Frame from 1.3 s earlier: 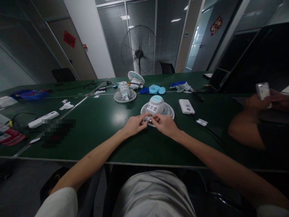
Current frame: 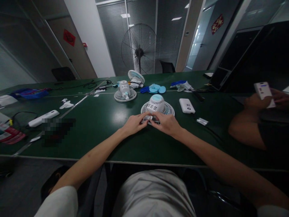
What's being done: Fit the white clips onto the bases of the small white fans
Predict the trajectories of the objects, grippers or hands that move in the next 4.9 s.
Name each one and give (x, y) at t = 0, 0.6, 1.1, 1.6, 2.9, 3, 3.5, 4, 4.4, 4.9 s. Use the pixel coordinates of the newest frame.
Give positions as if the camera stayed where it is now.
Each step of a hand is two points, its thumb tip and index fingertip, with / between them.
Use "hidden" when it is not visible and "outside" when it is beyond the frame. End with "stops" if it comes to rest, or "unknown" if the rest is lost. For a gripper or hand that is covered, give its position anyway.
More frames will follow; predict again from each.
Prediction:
right hand: (151, 122)/(151, 116) (152, 122)/(151, 117) (151, 122)/(152, 119) (150, 120)/(152, 122) (153, 123)/(151, 118) (153, 123)/(151, 118) (151, 119)/(152, 121) (152, 122)/(152, 117) (153, 122)/(152, 119) (151, 119)/(152, 122)

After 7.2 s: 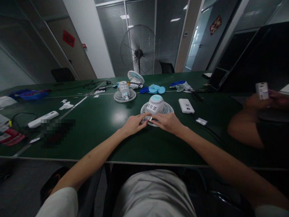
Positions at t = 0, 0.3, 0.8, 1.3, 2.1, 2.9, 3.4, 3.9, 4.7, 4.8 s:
small white fan with blue cap: (157, 108) (157, 108) (157, 107) (157, 108) (158, 107) (111, 111) (99, 95) stops
left hand: (147, 122)/(150, 115) (147, 122)/(151, 115) (147, 122)/(150, 115) (147, 122)/(150, 114) (147, 123)/(150, 115) (102, 122)/(99, 115) (100, 103)/(96, 98) (127, 98)/(125, 93) (123, 95)/(121, 92) (124, 95)/(120, 92)
right hand: (153, 122)/(152, 119) (152, 121)/(152, 120) (151, 119)/(151, 121) (152, 122)/(151, 118) (152, 117)/(153, 123) (154, 116)/(154, 121) (154, 117)/(154, 123) stops

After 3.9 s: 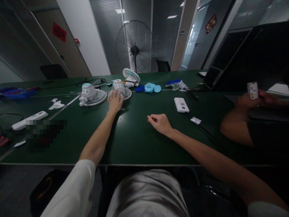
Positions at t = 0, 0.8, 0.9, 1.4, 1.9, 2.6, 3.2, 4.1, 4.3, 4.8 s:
small white fan without cap: (120, 89) (121, 91) (121, 91) (123, 93) (142, 104) (154, 114) (153, 111) stops
small white clip: hidden hidden hidden hidden (135, 118) (140, 127) (138, 117) (137, 116) (138, 115) (140, 114)
small light blue screw knob: hidden hidden hidden hidden (156, 115) (158, 122) (154, 119) (151, 120) (148, 122) (148, 117)
left hand: (122, 97)/(119, 91) (117, 94)/(115, 91) (118, 95)/(114, 91) (120, 105)/(123, 100) (131, 118)/(140, 114) (138, 122)/(143, 113) (140, 120)/(138, 114) (141, 120)/(138, 114) (142, 119)/(140, 114) (141, 118)/(141, 112)
right hand: (148, 118)/(149, 123) (148, 119)/(148, 123) (147, 119)/(148, 124) (149, 116)/(147, 116) (155, 118)/(155, 113) (159, 125)/(156, 123) (155, 121)/(150, 118) (151, 124)/(148, 120) (149, 126)/(145, 121) (149, 120)/(143, 115)

